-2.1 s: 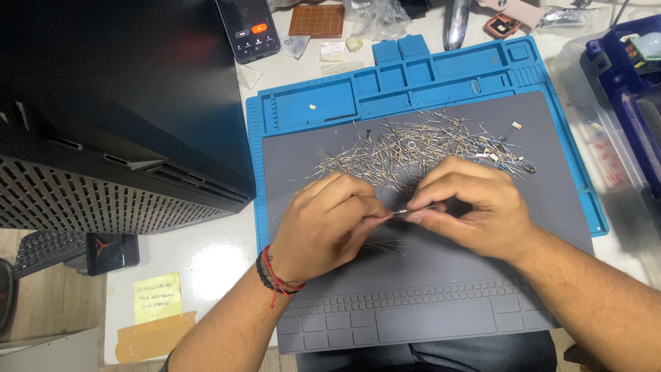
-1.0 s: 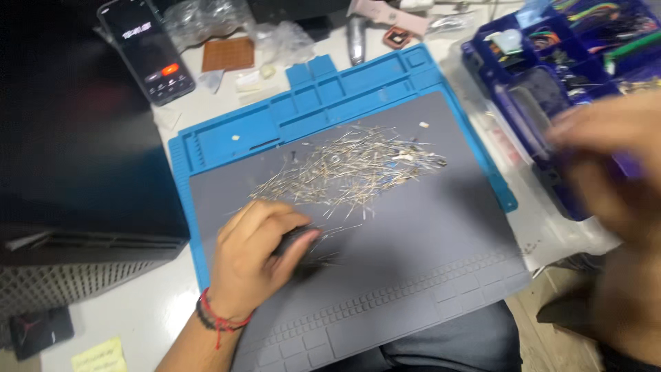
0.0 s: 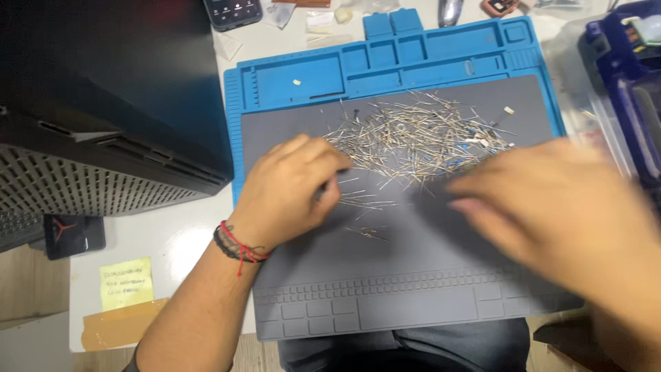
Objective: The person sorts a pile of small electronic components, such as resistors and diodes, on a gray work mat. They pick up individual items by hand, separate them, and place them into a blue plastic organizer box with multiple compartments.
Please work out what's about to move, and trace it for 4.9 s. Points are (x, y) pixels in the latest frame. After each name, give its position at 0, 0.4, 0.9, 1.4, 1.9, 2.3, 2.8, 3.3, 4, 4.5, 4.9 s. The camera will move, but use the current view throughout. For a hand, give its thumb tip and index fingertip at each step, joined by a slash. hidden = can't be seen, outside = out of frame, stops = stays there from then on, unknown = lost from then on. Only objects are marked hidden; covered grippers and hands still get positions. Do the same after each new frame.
small diode with wire leads: (376, 204) (376, 204) (389, 204) (387, 197) (423, 166) (389, 190) (380, 192) (382, 194) (384, 194) (380, 189) (376, 191)
left hand: (331, 180)/(347, 167) (359, 198)/(353, 194) (382, 207)/(371, 200) (376, 192)/(364, 193) (372, 208)/(360, 203) (380, 195)/(374, 168) (371, 187)/(376, 185) (381, 197)/(376, 185) (380, 196)/(364, 192) (378, 191)/(361, 191) (374, 190)/(359, 192)
right hand: (468, 208)/(461, 187) (394, 200)/(411, 207) (398, 202)/(403, 200) (396, 196)/(396, 190) (423, 163)/(432, 165) (396, 186)/(398, 185) (394, 194)/(394, 186) (394, 194)/(395, 189) (398, 194)/(400, 188) (399, 192)/(403, 184) (403, 192)/(401, 188)

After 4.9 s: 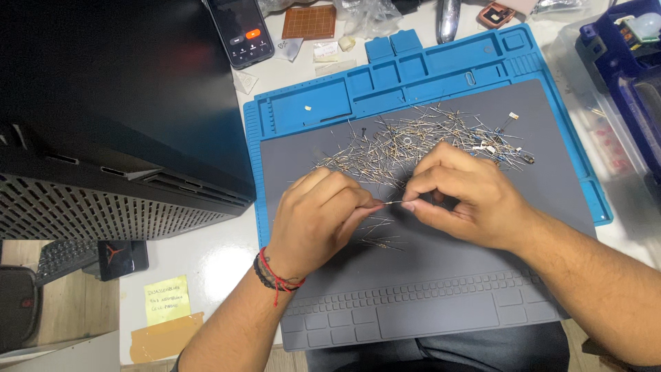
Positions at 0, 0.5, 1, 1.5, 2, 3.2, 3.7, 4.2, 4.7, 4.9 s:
small diode with wire leads: (389, 203) (396, 211) (400, 217) (397, 213) (402, 208) (421, 160) (419, 161) stops
left hand: (380, 203)/(367, 206) (387, 212)/(385, 211) (393, 215)/(391, 215) (389, 213)/(389, 206) (385, 206)/(379, 205) (263, 151)/(309, 132) (228, 159)/(300, 133) stops
right hand: (409, 204)/(407, 200) (401, 214)/(408, 206) (401, 212)/(407, 213) (402, 211)/(411, 213) (407, 208)/(419, 212) (420, 168)/(416, 159) (418, 168)/(414, 161) stops

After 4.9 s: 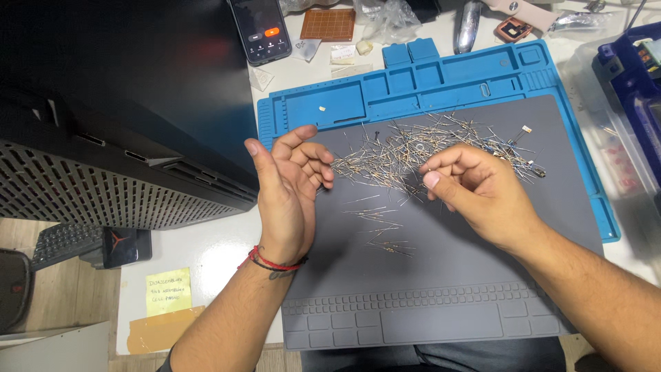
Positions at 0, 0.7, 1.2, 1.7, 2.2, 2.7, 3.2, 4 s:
small diode with wire leads: (428, 170) (486, 126) (501, 121) (485, 129) (469, 131) (468, 132) stops
left hand: (243, 152)/(315, 133) (228, 163)/(324, 115) (238, 153)/(318, 122) (244, 151)/(323, 123) (244, 152)/(324, 125) (246, 152)/(326, 126) (248, 150)/(327, 126) (242, 152)/(291, 119)
right hand: (428, 178)/(422, 170) (488, 129)/(479, 133) (507, 123)/(494, 129) (490, 129)/(485, 133) (472, 135)/(468, 128) (469, 136)/(466, 125) (464, 141)/(467, 117) (466, 140)/(458, 128)

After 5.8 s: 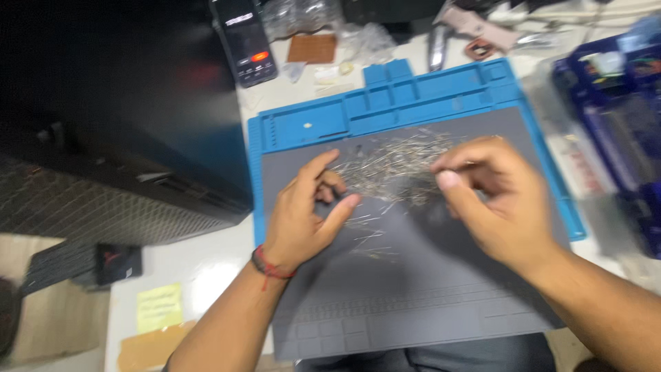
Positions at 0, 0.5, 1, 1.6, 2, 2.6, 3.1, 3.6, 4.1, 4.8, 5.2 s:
small diode with wire leads: (359, 217) (359, 217) (359, 217) (359, 217) hidden hidden hidden (375, 195) (369, 191) (367, 185) (364, 184)
left hand: (355, 201)/(334, 153) (356, 200)/(338, 153) (349, 197)/(331, 156) (291, 177)/(288, 148) (280, 173)/(284, 146) (283, 173)/(282, 143) (291, 172)/(291, 143) (368, 208)/(349, 163) (360, 196)/(359, 191) (354, 192)/(351, 189) (354, 189)/(353, 184)

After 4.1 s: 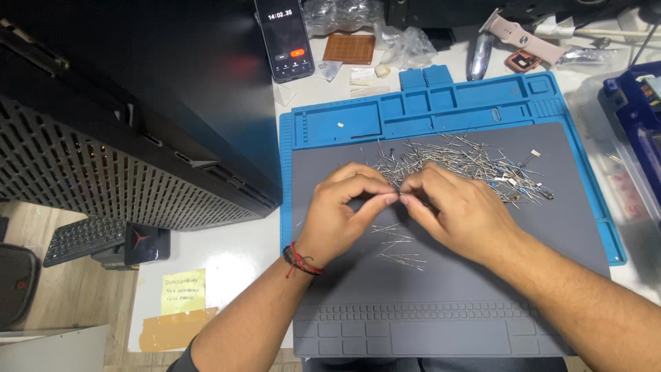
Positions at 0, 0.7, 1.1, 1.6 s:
left hand: (394, 198)/(393, 194) (389, 194)/(386, 191) (389, 191)/(389, 186) (409, 213)/(408, 194)
right hand: (408, 201)/(411, 191) (414, 189)/(418, 186) (413, 199)/(415, 170) (418, 194)/(419, 193)

